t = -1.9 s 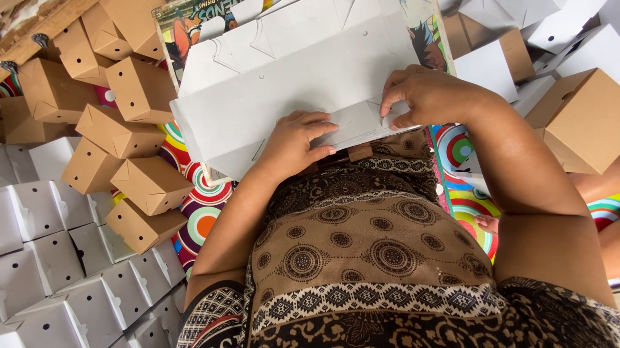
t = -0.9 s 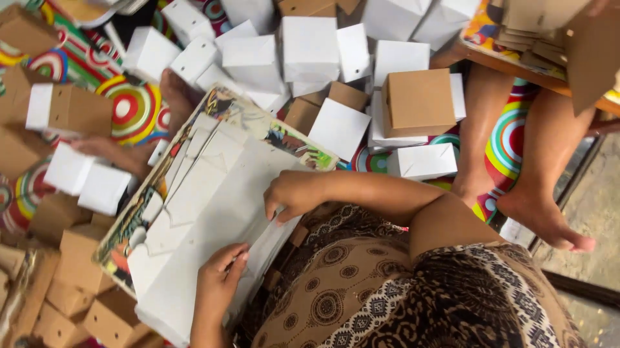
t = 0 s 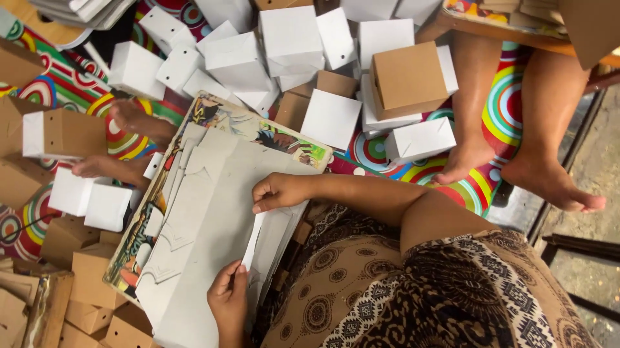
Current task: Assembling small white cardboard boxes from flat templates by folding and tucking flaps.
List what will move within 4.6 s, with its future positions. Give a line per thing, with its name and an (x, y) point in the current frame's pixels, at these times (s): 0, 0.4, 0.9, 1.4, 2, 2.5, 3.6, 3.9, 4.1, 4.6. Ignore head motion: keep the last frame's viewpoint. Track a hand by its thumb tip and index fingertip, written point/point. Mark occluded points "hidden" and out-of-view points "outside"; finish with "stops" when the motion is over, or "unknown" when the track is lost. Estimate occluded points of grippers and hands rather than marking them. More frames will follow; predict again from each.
white cardboard box template: (223, 242) (231, 222) (229, 221) (218, 233) (206, 239) (194, 244) (191, 261) stops
left hand: (244, 271)/(242, 262) (242, 273)/(242, 265) (237, 274)/(242, 268) (247, 268)/(242, 259) (239, 263)/(237, 258) (232, 268)/(230, 263) (236, 274)/(231, 266) stops
right hand: (257, 211)/(265, 212) (259, 210)/(263, 211) (268, 219)/(265, 215) (267, 219)/(261, 215) (264, 212)/(258, 210) (195, 184)/(191, 183) (134, 164)/(127, 148) (136, 158)/(142, 140) (138, 155)/(147, 131) (129, 163)/(135, 132)

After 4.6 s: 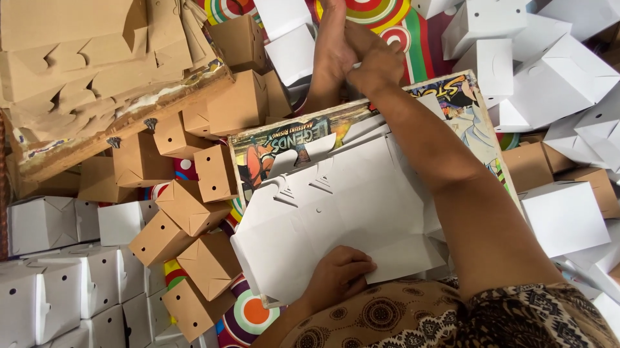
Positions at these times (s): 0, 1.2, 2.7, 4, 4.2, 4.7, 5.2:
white cardboard box template: (339, 220) (369, 217) (383, 237) (392, 238) (380, 279) (373, 261) (368, 266)
left hand: (367, 278)/(372, 269) (362, 278)/(371, 271) (362, 263)/(363, 264) (411, 242)/(417, 243) (362, 233)/(367, 227) (354, 263)/(343, 260) (399, 281)/(383, 257)
right hand: (349, 67)/(382, 45) (594, 20)/(577, 16) (515, 265)/(523, 258) (457, 275)/(447, 273) (420, 305)/(442, 282) (431, 325)/(417, 323) (423, 300)/(417, 293)

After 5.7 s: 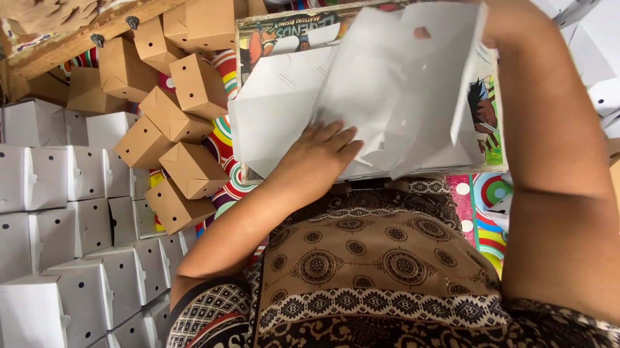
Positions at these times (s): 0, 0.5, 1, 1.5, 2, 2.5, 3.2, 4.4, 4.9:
white cardboard box template: (397, 87) (379, 86) (386, 78) (388, 58) (397, 57) (407, 67) (344, 73) (324, 97) (372, 104)
left hand: (342, 162)/(355, 141) (336, 135)/(345, 127) (360, 125)/(374, 134) (344, 83)/(352, 86) (337, 97)/(349, 105) (367, 98)/(377, 108) (357, 83)/(358, 79) (384, 116)/(372, 103) (365, 165)/(361, 155)
right hand: (448, 8)/(452, 4) (452, 42)/(464, 51) (411, 121)/(412, 98) (439, 81)/(446, 83) (422, 80)/(431, 78) (429, 83)/(445, 82) (418, 84)/(410, 82) (385, 85)/(386, 80) (422, 112)/(428, 111)

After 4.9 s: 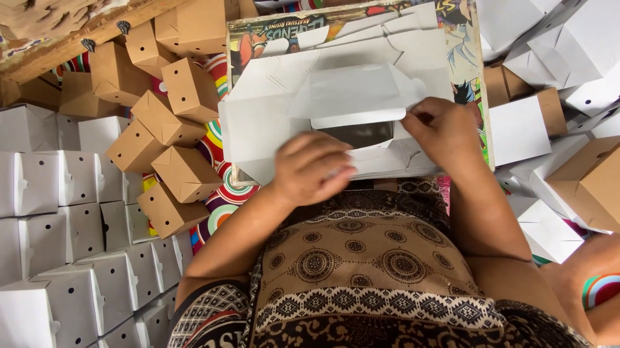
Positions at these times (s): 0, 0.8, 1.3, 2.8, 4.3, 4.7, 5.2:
white cardboard box template: (286, 111) (286, 111) (286, 111) (349, 117) (336, 109) stops
left hand: (353, 169)/(349, 160) (312, 126)/(312, 109) (334, 157)/(310, 95) (264, 66)/(257, 48) (317, 169)/(319, 157) (299, 148)/(303, 139) (344, 187)/(349, 143)
right hand: (407, 118)/(412, 117) (394, 109)/(390, 90) (375, 155)/(398, 72) (474, 68)/(468, 59) (431, 167)/(426, 144) (432, 188)/(427, 141) (435, 124)/(450, 129)

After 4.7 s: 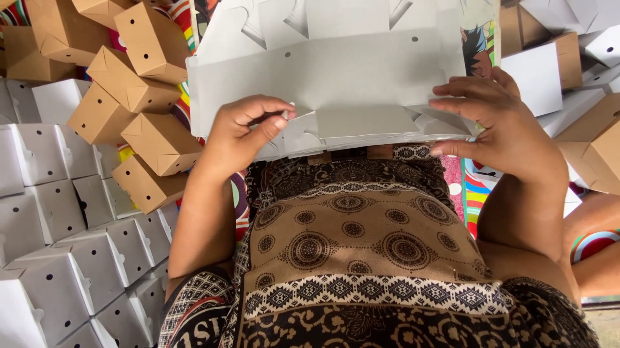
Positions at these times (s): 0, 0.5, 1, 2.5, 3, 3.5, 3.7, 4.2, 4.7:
white cardboard box template: (334, 77) (331, 77) (330, 75) (299, 51) (308, 50) (313, 55) (329, 31) (362, 62) (357, 64)
left hand: (285, 122)/(290, 111) (339, 163)/(344, 114) (334, 108)/(337, 110) (269, 45)/(268, 39) (282, 58)/(278, 58) (333, 87)/(323, 75) (364, 104)/(352, 58) (313, 128)/(317, 118) (311, 126)/(329, 114)
right hand: (436, 163)/(432, 109) (442, 89)/(460, 94) (416, 97)/(415, 93) (320, 131)/(327, 102) (355, 110)/(344, 114) (356, 79)/(351, 68) (394, 19)/(388, 27) (402, 2)/(408, 1) (391, 137)/(374, 122)

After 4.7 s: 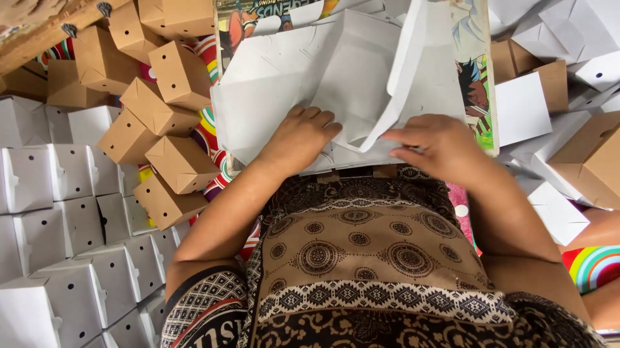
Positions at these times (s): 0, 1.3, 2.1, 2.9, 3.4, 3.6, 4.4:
white cardboard box template: (363, 82) (325, 91) (308, 76) (346, 92) (350, 114) (349, 112) (335, 109)
left hand: (320, 139)/(338, 128) (357, 117)/(356, 119) (295, 75)/(290, 77) (387, 138)/(367, 96) (325, 161)/(302, 132) (309, 144)/(293, 113) (288, 114)/(277, 82)
right hand: (396, 148)/(379, 134) (378, 110)/(370, 117) (352, 127)/(346, 122) (389, 91)/(388, 87) (407, 93)/(439, 34) (397, 88)/(392, 69) (380, 101)/(373, 97)

